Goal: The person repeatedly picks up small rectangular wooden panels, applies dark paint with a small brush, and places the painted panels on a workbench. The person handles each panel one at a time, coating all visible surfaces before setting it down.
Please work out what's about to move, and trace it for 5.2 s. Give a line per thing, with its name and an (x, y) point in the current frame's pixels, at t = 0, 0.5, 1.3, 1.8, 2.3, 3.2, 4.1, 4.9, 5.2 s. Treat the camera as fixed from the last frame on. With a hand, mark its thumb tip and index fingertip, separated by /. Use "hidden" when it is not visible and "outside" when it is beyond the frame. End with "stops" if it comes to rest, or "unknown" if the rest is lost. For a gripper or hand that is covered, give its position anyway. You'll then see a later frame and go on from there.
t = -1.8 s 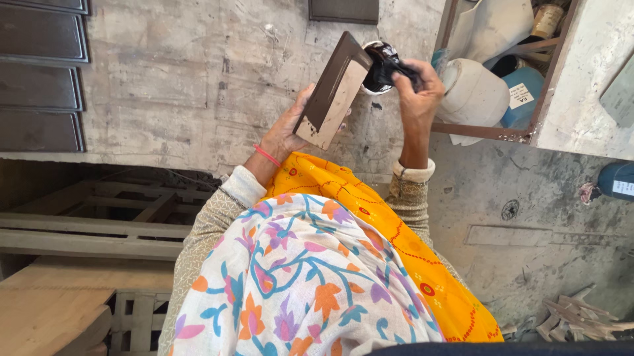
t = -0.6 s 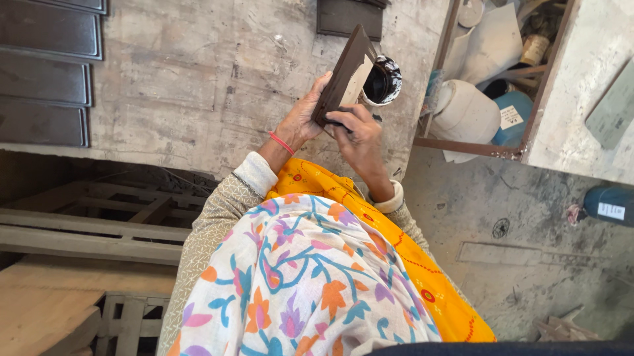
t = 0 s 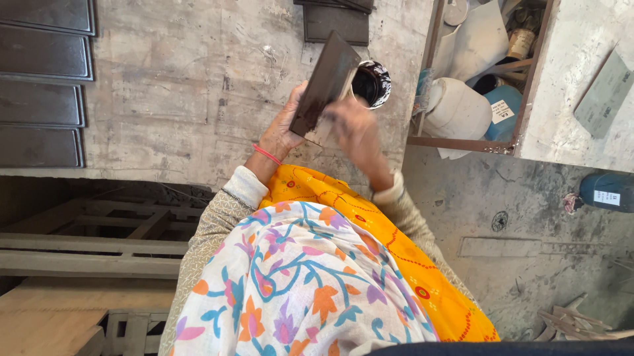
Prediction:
rectangular wooden panel: (325, 87) (324, 98) (327, 92) (322, 85) (307, 79) (243, 77) (154, 140) (158, 145) (158, 145)
small black paint applicator: (332, 117) (368, 72) (321, 112) (324, 134) (334, 148) (328, 116) (342, 120) stops
left hand: (305, 78)/(323, 83) (296, 92)/(314, 94) (304, 88)/(317, 91) (297, 82)/(318, 86) (278, 79)/(303, 76) (227, 80)/(258, 66) (206, 104)/(160, 94) (120, 110)/(80, 106) (124, 115)/(72, 107)
right hand: (335, 118)/(329, 111) (371, 73)/(366, 64) (330, 110)/(322, 100) (324, 144)/(317, 137) (335, 152)/(330, 146) (327, 117)/(323, 111) (341, 121)/(336, 114) stops

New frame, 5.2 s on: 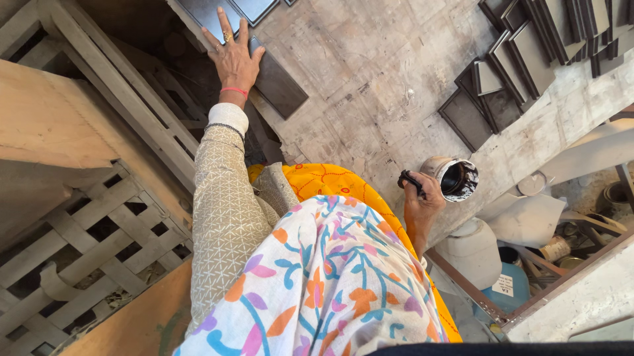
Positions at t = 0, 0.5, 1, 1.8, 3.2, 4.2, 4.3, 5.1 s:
rectangular wooden panel: (533, 58) (533, 58) (533, 58) (533, 58) (525, 59) (533, 99) (480, 117) (235, 195)
small black paint applicator: (410, 182) (410, 184) (408, 186) (408, 185) (414, 211) (417, 176) (417, 174) (462, 186)
left hand: (268, 40)/(244, 4) (259, 41)/(240, 10) (271, 35)/outside (254, 26)/outside (500, 93)/(517, 71) (479, 116)/(517, 84) (445, 124)/(467, 102) (270, 178)/(266, 191)
right hand: (408, 181)/(411, 174) (407, 184)/(411, 177) (405, 185)/(409, 179) (406, 185)/(409, 178) (412, 211)/(420, 209) (414, 179)/(422, 173) (412, 175)/(421, 169) (459, 190)/(466, 184)

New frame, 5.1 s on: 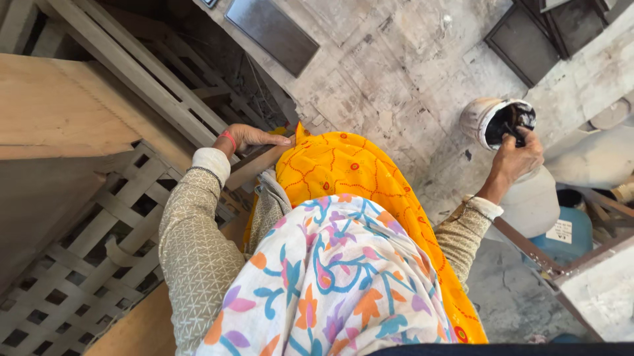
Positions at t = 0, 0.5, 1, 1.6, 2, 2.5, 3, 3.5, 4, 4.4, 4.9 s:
rectangular wooden panel: (257, 164) (241, 173) (266, 119) (347, 142) (393, 133) (427, 113) (446, 118) (455, 131) (452, 149) (457, 156) (452, 160)
small black paint applicator: (513, 130) (522, 119) (503, 116) (502, 115) (514, 115) (505, 124) (495, 117) (458, 151) (460, 141) (512, 119) (506, 154)
left hand: (292, 142)/(290, 154) (267, 172)/(253, 170) (235, 71)/(282, 85) (322, 93)/(360, 100) (364, 83)/(403, 96) (397, 69)/(431, 88) (417, 79)/(445, 96) (432, 93)/(454, 113) (438, 111)/(450, 126) (439, 117)/(449, 136) (436, 115)/(457, 134)
right hand: (509, 134)/(520, 127) (517, 118)/(528, 108) (500, 115)/(510, 103) (500, 116)/(508, 104) (513, 119)/(513, 106) (500, 127)/(504, 117) (490, 119)/(493, 109) (455, 155)/(460, 145) (453, 139)/(455, 133) (505, 118)/(511, 110) (502, 152)/(512, 147)

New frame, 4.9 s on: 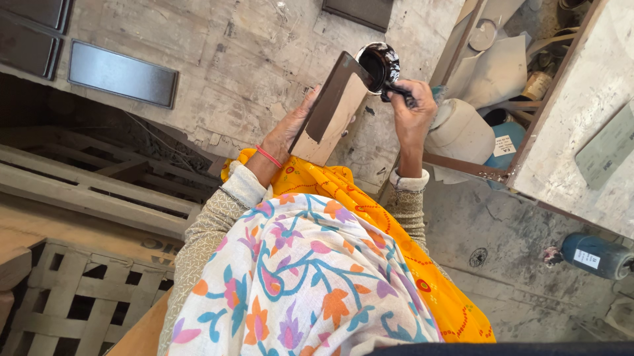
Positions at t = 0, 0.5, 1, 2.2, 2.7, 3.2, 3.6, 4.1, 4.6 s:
rectangular wooden panel: (331, 109) (334, 100) (332, 85) (314, 83) (319, 99) (313, 75) (319, 77) (306, 77) (322, 83)
small black paint applicator: (396, 92) (370, 62) (334, 106) (314, 130) (357, 68) (318, 141) (320, 132) (340, 139) (309, 128)
left hand: (315, 85)/(347, 94) (321, 78)/(349, 89) (314, 68)/(337, 74) (295, 62)/(321, 68) (302, 79)/(323, 85) (291, 48)/(321, 52) (296, 55)/(321, 62) (281, 51)/(307, 58) (296, 64)/(318, 64)
right hand: (393, 92)/(396, 83) (371, 63)/(370, 51) (329, 101)/(322, 94) (317, 144)/(311, 137) (363, 73)/(360, 63) (323, 152)/(317, 143) (324, 140)/(317, 130) (338, 141)/(332, 133) (312, 145)/(303, 136)

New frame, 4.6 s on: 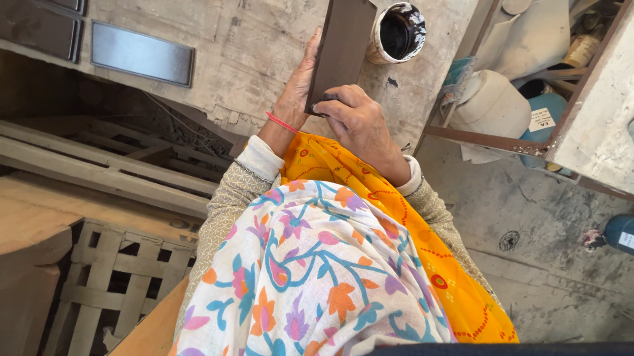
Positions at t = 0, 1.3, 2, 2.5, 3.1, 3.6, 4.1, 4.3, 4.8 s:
rectangular wooden panel: (143, 54) (143, 54) (143, 54) (143, 54) (143, 54) (143, 54) (139, 70) (139, 70) (143, 63)
rectangular wooden panel: (341, 54) (298, 49) (165, 7) (168, 5) (167, 8) (145, 13) stops
small black paint applicator: (328, 101) (398, 47) (393, 81) (391, 86) (398, 87) (392, 83) (383, 82) stops
left hand: (313, 35)/(336, 35) (267, 31)/(312, 32) outside outside outside outside (182, 42)/(118, 55) (181, 43)/(117, 50) (175, 43)/(120, 45)
right hand: (332, 119)/(322, 110) (396, 49)/(394, 40) (391, 84)/(390, 74) (389, 88)/(389, 79) (397, 89)/(395, 82) (391, 86)/(389, 76) (381, 85)/(380, 75) stops

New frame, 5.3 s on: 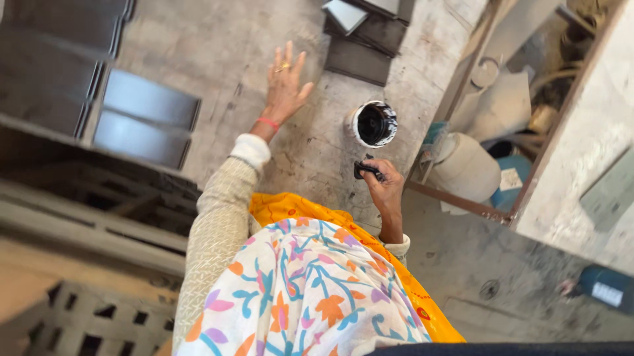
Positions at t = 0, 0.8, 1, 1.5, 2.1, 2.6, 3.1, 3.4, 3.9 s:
rectangular wooden panel: outside outside outside (283, 183) (281, 180) (294, 154) (279, 158) (289, 155) (295, 154)
small black paint applicator: (368, 170) (384, 175) (389, 161) (371, 128) (366, 122) (385, 112) (365, 121) stops
left hand: (313, 83)/(303, 45) outside outside (297, 135)/(312, 149) (266, 156)/(300, 165) (273, 134)/(306, 138) (255, 136)/(291, 141) (265, 135)/(298, 140) (268, 135)/(303, 138)
right hand: (365, 172)/(366, 164) (381, 174)/(386, 167) (385, 160)/(390, 152) (374, 130)/(373, 120) (363, 124)/(364, 114) (386, 121)/(380, 110) (361, 122)/(359, 115) (367, 121)/(365, 114) (363, 121)/(358, 110)

